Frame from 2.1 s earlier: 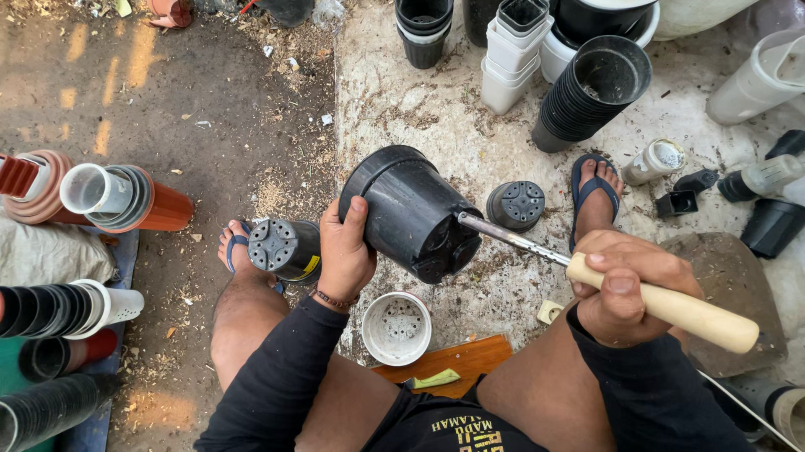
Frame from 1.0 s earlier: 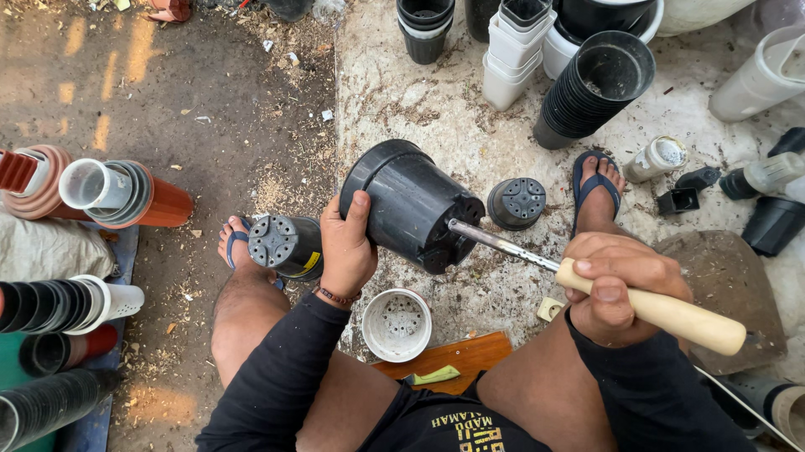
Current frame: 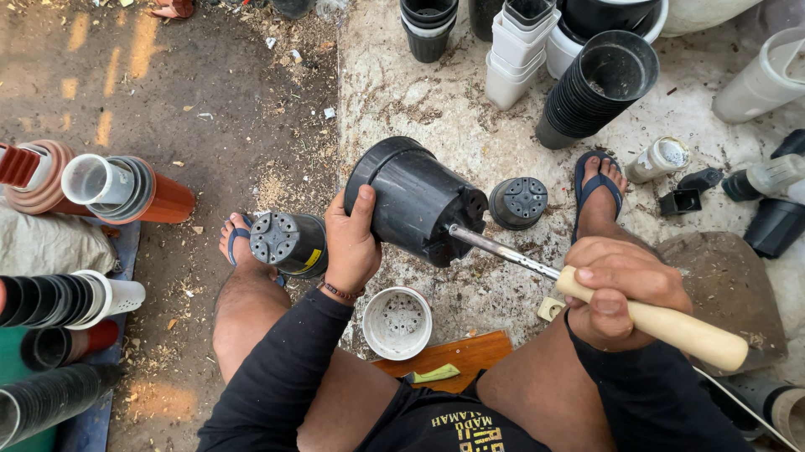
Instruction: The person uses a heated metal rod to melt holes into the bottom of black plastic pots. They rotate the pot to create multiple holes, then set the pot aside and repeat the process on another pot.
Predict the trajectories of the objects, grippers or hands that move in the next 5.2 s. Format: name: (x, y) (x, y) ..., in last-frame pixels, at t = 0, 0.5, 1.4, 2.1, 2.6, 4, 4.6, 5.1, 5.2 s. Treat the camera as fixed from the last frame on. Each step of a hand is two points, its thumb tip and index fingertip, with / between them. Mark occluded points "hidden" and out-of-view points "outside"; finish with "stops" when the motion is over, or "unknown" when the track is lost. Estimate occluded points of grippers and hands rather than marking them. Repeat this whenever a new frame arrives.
soldering iron with wooden handle: (581, 285) (575, 284) (569, 288) (565, 281) (561, 291) (561, 289) (546, 292) stops
black plastic pot: (415, 201) (413, 201) (411, 195) (411, 196) (402, 187) (389, 181) (397, 186) stops
left hand: (361, 191)/(375, 181) (359, 193)/(373, 185) (353, 187)/(370, 180) (356, 186)/(369, 179) (341, 180)/(360, 173) (323, 178)/(341, 166) (335, 181)/(354, 171) stops
right hand: (605, 291)/(597, 269) (600, 281)/(590, 267) (584, 284)/(574, 270) (587, 277)/(578, 269) (578, 290)/(569, 275) (584, 291)/(573, 273) (559, 293)/(553, 275) stops

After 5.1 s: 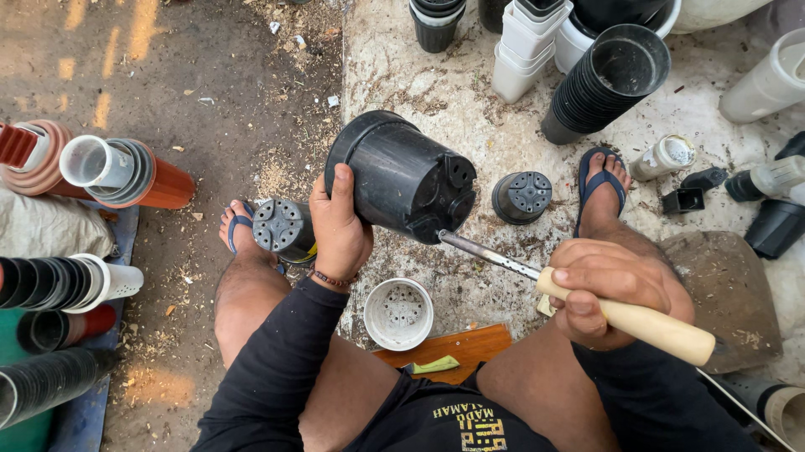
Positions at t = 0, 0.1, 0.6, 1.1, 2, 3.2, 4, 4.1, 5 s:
soldering iron with wooden handle: (560, 284) (557, 285) (563, 283) (552, 286) (590, 282) (576, 277) (591, 278) (584, 278) (583, 280)
left hand: (336, 171)/(357, 161) (338, 170)/(358, 160) (317, 164)/(340, 147) (325, 166)/(345, 154) (314, 164)/(338, 147) (320, 169)/(341, 153) stops
right hand: (576, 288)/(567, 270) (573, 290)/(563, 269) (580, 285)/(574, 270) (559, 282)/(559, 274) (620, 284)/(612, 266) (599, 272)/(590, 264) (618, 283)/(609, 268) (605, 277)/(598, 265) (600, 282)/(594, 265)

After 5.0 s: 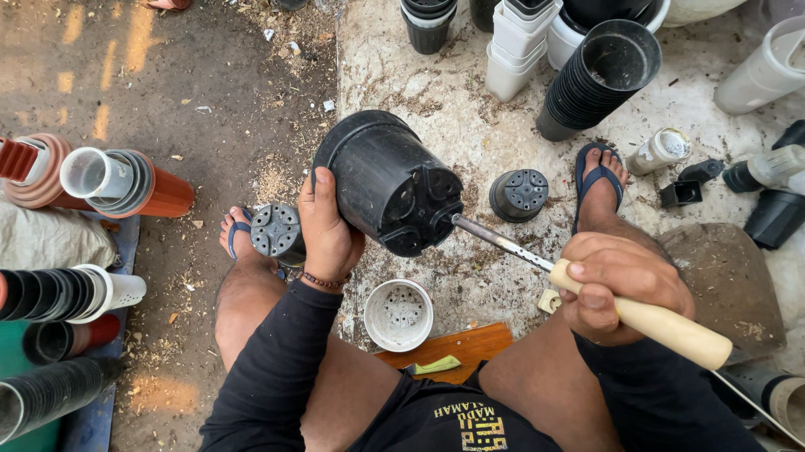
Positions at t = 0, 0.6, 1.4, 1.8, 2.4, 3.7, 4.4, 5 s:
soldering iron with wooden handle: (574, 276) (575, 276) (663, 247) (617, 274) (563, 293) outside outside (781, 286)
black plastic pot: (387, 181) (386, 177) (393, 185) (400, 182) (397, 178) (646, 47) (615, 62) (615, 62)
black plastic pot: (518, 195) (518, 195) (518, 195) (518, 195) (518, 195) (518, 195) (540, 214) (488, 170)
left hand: (317, 171)/(341, 154) (316, 172)/(339, 155) (327, 161)/(378, 153) (334, 158)/(375, 149) (329, 164)/(359, 152) (631, 81)/(636, 67) (534, 210)/(491, 190) (450, 140)/(463, 141)
right hand: (590, 278)/(584, 261) (589, 275)/(583, 260) (738, 250)/(695, 236) (660, 280)/(638, 267) (565, 293)/(572, 282) outside outside outside

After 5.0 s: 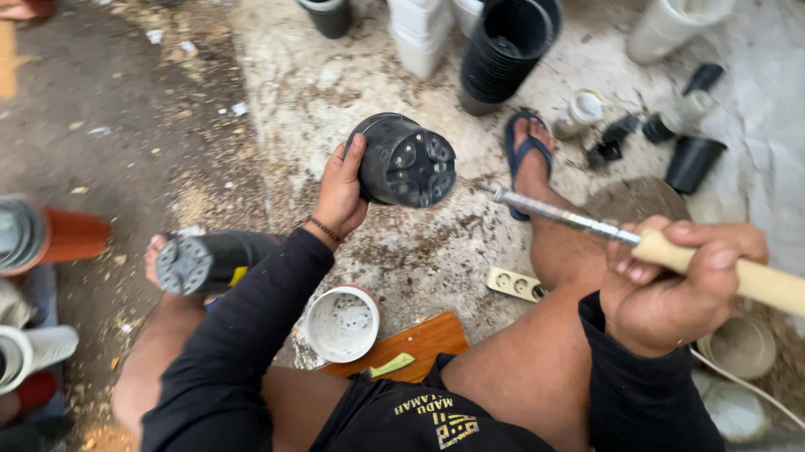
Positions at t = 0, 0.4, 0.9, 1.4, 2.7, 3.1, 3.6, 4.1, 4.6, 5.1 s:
soldering iron with wooden handle: (657, 249) (468, 286) (431, 286) (422, 294) (429, 310) (427, 311) (432, 303) (427, 312) (422, 308) (466, 289)
black plastic pot: (402, 161) (315, 211) (300, 210) (300, 206) (298, 204) (300, 205) (300, 204) (294, 203) (298, 203) (290, 204)
left hand: (356, 138)/(372, 135) (246, 210)/(260, 193) (230, 221)/(240, 206) (242, 219)/(245, 214) (231, 218)/(239, 209) (237, 219)/(242, 213) (234, 217)/(241, 207) (221, 218)/(231, 205) (225, 217)/(235, 203) (209, 212)/(230, 203)
right hand: (723, 256)/(683, 243) (501, 305)/(489, 268) (459, 296)/(451, 265) (439, 299)/(437, 276) (442, 308)/(437, 289) (437, 307)/(433, 290) (446, 299)/(448, 286) (439, 308)/(436, 295) (432, 312)/(434, 286) (490, 296)/(489, 270)

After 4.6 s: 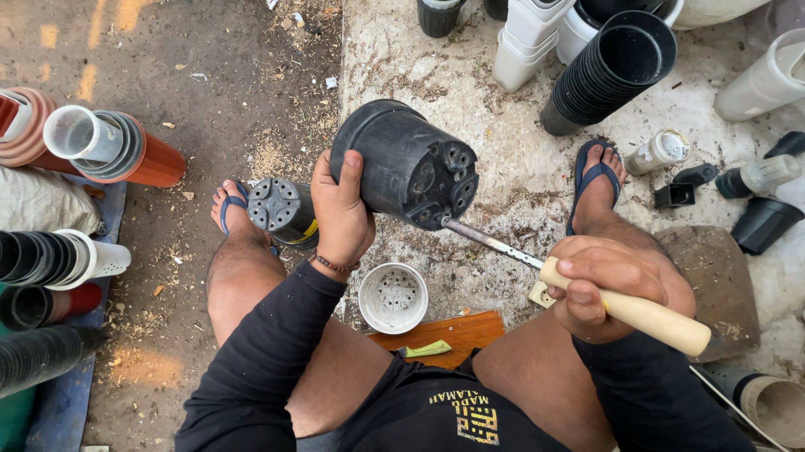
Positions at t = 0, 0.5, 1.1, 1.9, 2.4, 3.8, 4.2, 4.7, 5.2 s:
soldering iron with wooden handle: (560, 274) (596, 269) (575, 272) (595, 262) (586, 269) (586, 268) (587, 267) (592, 264) (607, 267)
left hand: (347, 157)/(353, 148) (331, 150)/(347, 148) (338, 154)/(351, 145) (339, 156)/(351, 145) (341, 157)/(350, 145) (346, 163)/(353, 154) stops
right hand: (576, 277)/(573, 256) (630, 278)/(620, 258) (588, 275)/(588, 260) (619, 267)/(614, 251) (602, 280)/(603, 258) (610, 265)/(605, 256) (609, 267)/(608, 256) (614, 264)/(611, 252) (637, 270)/(634, 258)

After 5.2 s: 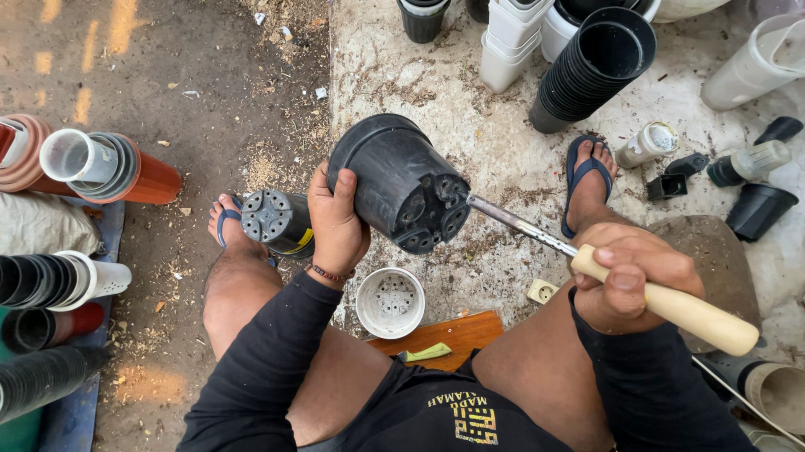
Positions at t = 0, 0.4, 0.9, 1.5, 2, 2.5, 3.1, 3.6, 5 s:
soldering iron with wooden handle: (594, 264) (587, 262) (588, 261) (592, 260) (580, 270) (585, 266) (575, 270) (567, 272) (558, 274)
left hand: (341, 173)/(348, 159) (341, 173)/(347, 164) (344, 175)/(348, 160) (344, 175)/(350, 163) (350, 179)/(353, 168) (355, 181)/(357, 175) (358, 179)/(358, 175) (367, 178)/(363, 177) (366, 175)/(364, 174)
right hand: (623, 264)/(620, 253) (608, 263)/(605, 252) (614, 266)/(608, 252) (615, 260)/(611, 249) (597, 272)/(599, 262) (606, 267)/(608, 254) (600, 272)/(597, 257) (584, 267)/(579, 259) (576, 272)/(568, 262)

